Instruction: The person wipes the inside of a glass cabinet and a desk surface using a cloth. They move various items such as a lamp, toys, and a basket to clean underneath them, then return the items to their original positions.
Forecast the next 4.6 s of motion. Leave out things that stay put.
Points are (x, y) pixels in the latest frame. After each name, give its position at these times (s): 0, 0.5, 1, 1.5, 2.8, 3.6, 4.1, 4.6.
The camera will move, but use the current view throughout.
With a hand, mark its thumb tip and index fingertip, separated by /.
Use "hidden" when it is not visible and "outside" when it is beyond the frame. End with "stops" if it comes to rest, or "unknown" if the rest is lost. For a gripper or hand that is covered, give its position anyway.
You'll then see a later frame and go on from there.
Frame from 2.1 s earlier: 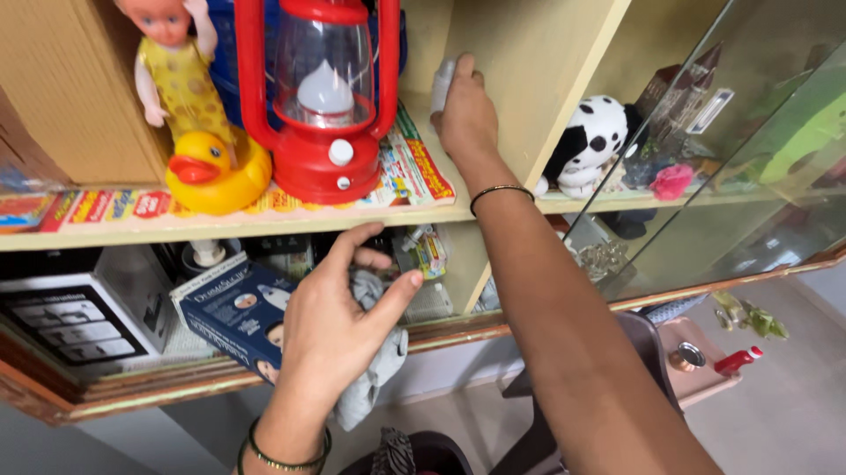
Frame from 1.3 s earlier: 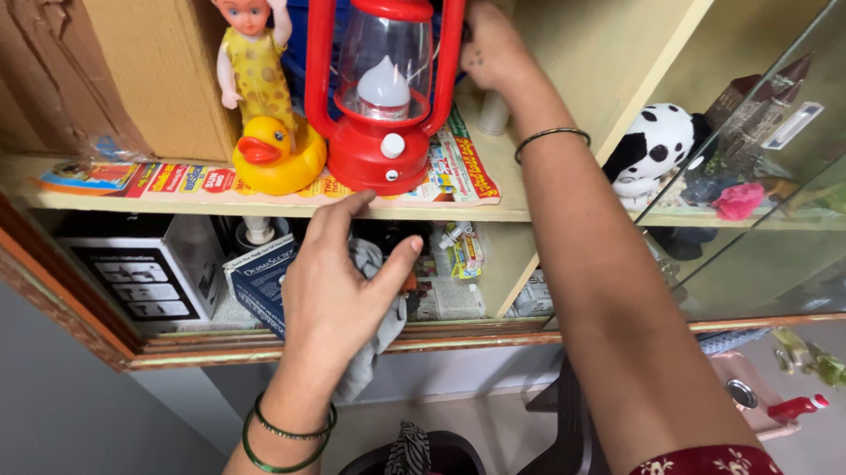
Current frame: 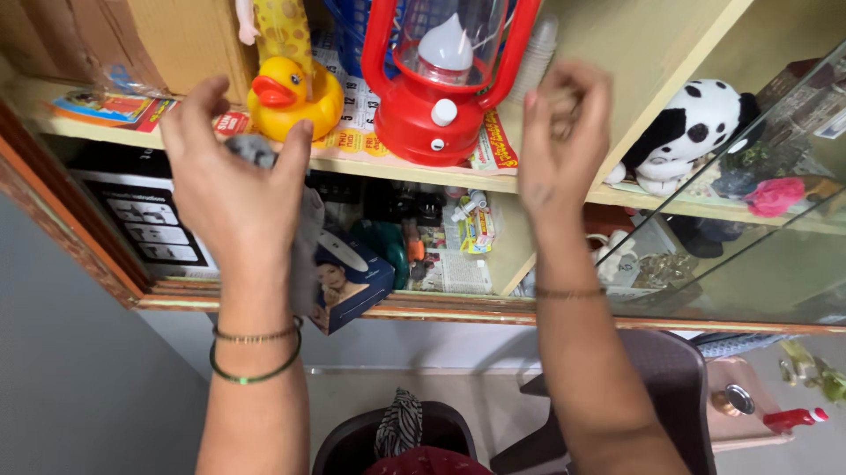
grey cloth: (301, 237) (357, 363) (396, 376) (442, 391) (520, 274) (524, 198) (536, 199) (530, 193)
dark green swan holder: (383, 247) (383, 247) (373, 227) (494, 268) (573, 129) (586, 133) stops
boy figurine in orange shirt: (415, 248) (417, 251) (452, 245) (623, 229) (564, 70) (595, 77) (597, 67) (584, 66)
left hand: (307, 130)/(228, 88) (396, 258)/(368, 224) (412, 250)/(414, 250) (466, 295)/(469, 269) (579, 184)/(544, 118) (575, 79)/(568, 56) (583, 81)/(570, 55) (574, 86)/(564, 33)
right hand: (534, 90)/(554, 74) (419, 280)/(404, 228) (454, 258)/(453, 238) (621, 235)/(642, 210) (553, 32)/(549, 33) (610, 44)/(580, 26) (597, 49)/(614, 24) (600, 31)/(603, 35)

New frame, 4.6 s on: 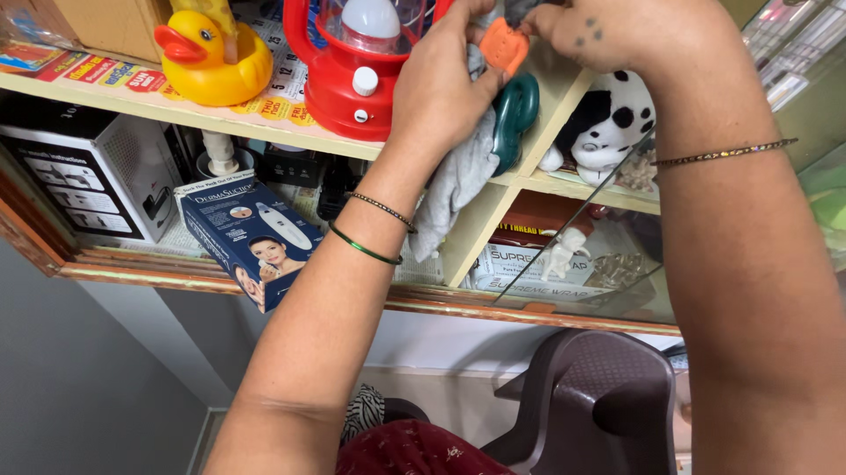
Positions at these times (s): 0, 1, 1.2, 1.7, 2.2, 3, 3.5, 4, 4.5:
grey cloth: (459, 178) (453, 177) (452, 176) (450, 172) (454, 173) (237, 191) (245, 178) (332, 234) (327, 279)
dark green swan holder: (513, 119) (508, 120) (507, 118) (501, 110) (500, 110) (488, 122) stops
boy figurine in orange shirt: (502, 46) (512, 54) (511, 53) (508, 50) (505, 51) (505, 80) stops
left hand: (500, 70)/(489, 14) (502, 72)/(504, 35) (502, 70)/(504, 35) (500, 59)/(504, 25) (497, 64)/(494, 15) (249, 88)/outside (242, 94)/(149, 37) (362, 139)/(302, 74) (308, 217)/(297, 198)
right hand: (528, 16)/(535, 23) (495, 179)/(538, 109) (498, 177)/(540, 110) (490, 179)/(526, 117) (491, 187)/(535, 125) (381, 196)/(396, 171) (381, 149)/(405, 108) (376, 145)/(403, 102) (345, 269)/(350, 220)

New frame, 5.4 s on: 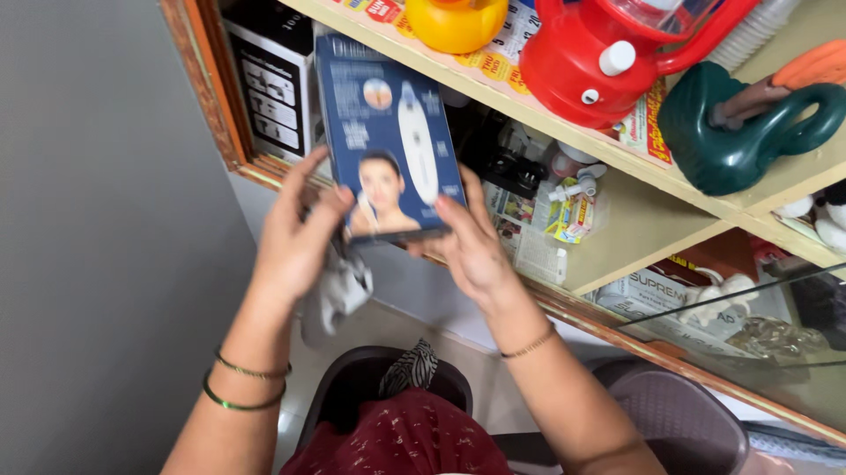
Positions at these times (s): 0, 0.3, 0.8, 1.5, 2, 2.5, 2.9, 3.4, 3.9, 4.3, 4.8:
grey cloth: (337, 284) (306, 245) (327, 210) (331, 169) (334, 163) (342, 173) (325, 221) (353, 242) (355, 192) (309, 184) (302, 199)
blue DermaSuction box: (389, 139) (326, 92) (288, 40) (301, 37) (301, 34) (301, 37) (362, 91) (455, 183) (465, 204) stops
left hand: (342, 197)/(327, 156) (282, 153)/(257, 117) (326, 122)/(269, 64) (329, 87)/(275, 47) (326, 69)/(270, 32) (332, 59)/(255, 48) (315, 137)/(277, 98) (376, 167)/(387, 171) (379, 138)/(374, 101) (406, 148)/(375, 87) (414, 130)/(385, 98)
right hand: (446, 201)/(448, 166) (383, 113)/(393, 94) (333, 60)/(386, 48) (419, 36)/(415, 28) (405, 49)/(407, 41) (414, 53)/(403, 51) (469, 116)/(478, 111) (528, 212)/(538, 201) (532, 232)/(553, 202) (531, 232)/(542, 205) (530, 231)/(541, 206)

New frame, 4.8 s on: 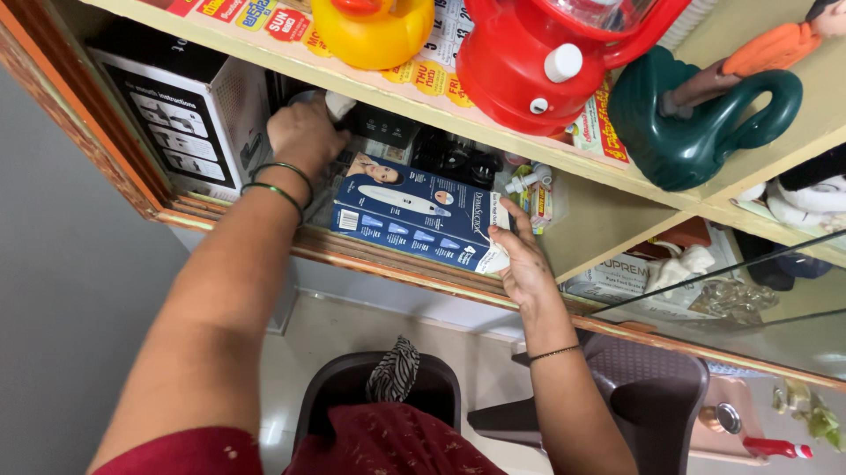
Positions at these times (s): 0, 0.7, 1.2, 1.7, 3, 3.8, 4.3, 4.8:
grey cloth: (242, 237) (228, 290) (249, 278) (276, 274) (275, 281) (242, 299) (247, 297) (264, 301)
blue DermaSuction box: (418, 215) (369, 172) (368, 188) (375, 197) (367, 189) (350, 163) stops
black round base with white pipe: (324, 111) (274, 142) (285, 156) (305, 171) (298, 176) (266, 190) (262, 181) (277, 187)
left hand: (356, 137)/(318, 105) (304, 191)/(266, 136) (314, 197)/(276, 145) (328, 207)/(298, 152) (328, 207)/(296, 158) (303, 216)/(261, 171) (298, 211)/(253, 166) (312, 210)/(270, 168)
right hand: (494, 230)/(500, 201) (413, 181)/(434, 142) (373, 231)/(409, 178) (402, 194)/(423, 173) (395, 236)/(390, 162) (399, 240)/(392, 171) (373, 241)/(388, 168) (375, 232)/(415, 183)

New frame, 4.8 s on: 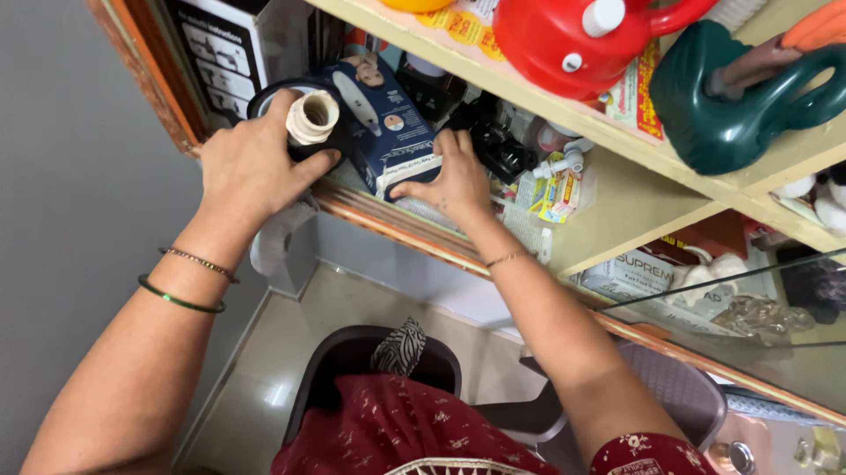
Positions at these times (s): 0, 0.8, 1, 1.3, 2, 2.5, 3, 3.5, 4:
grey cloth: (278, 240) (276, 270) (286, 256) (290, 253) (288, 247) (291, 241) (281, 237) (285, 239) (369, 214)
blue DermaSuction box: (381, 125) (369, 147) (372, 141) (364, 119) (386, 131) (392, 111) (300, 34) (309, 39) (307, 71)
black round base with white pipe: (301, 123) (299, 143) (310, 135) (312, 129) (305, 132) (308, 123) (294, 118) (312, 128) (398, 103)
left hand: (334, 158)/(299, 112) (331, 179)/(293, 131) (341, 171)/(304, 124) (345, 164)/(309, 118) (338, 167)/(303, 121) (342, 154)/(304, 108) (324, 153)/(283, 103) (336, 157)/(303, 109) (409, 133)/(385, 86)
right hand: (395, 197)/(441, 153) (408, 194)/(386, 108) (385, 183)/(385, 102) (366, 171)/(392, 97) (427, 156)/(460, 152) (414, 155)/(463, 105) (314, 47)/outside (327, 79)/(368, 8) (411, 120)/(412, 73)

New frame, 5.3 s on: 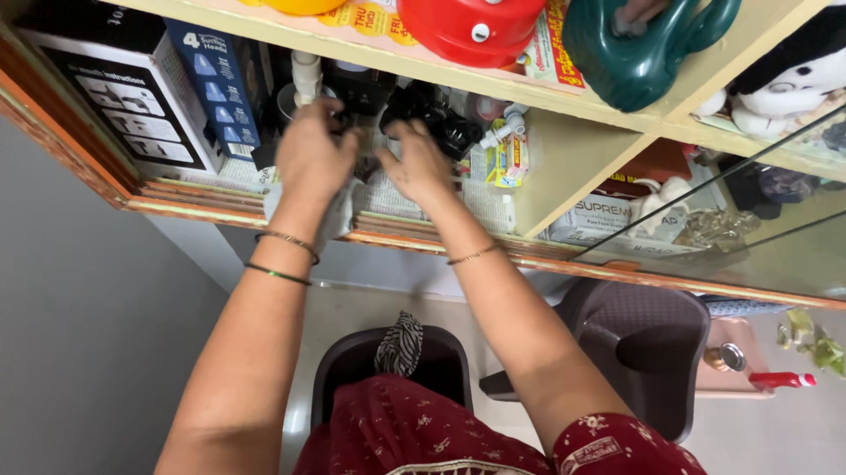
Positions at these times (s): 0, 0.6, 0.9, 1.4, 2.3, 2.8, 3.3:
grey cloth: (330, 211) (385, 214) (383, 220) (413, 187) (719, 268) (742, 225) (525, 189)
sliding glass door: (753, 218) (753, 218) (753, 218) (753, 218) outside (706, 103) (513, 98)
left hand: (357, 137)/(336, 107) (415, 141)/(371, 91) (420, 151)/(375, 93) (421, 115)/(407, 113) (661, 225)/(654, 218) (526, 199)/(522, 196) (326, 152)/(323, 151)
right hand: (384, 151)/(395, 135) (434, 180)/(455, 169) (437, 178)/(463, 156) (426, 189)/(444, 157) (726, 269)/(767, 256) (743, 230)/(811, 231) (532, 221)/(538, 181)

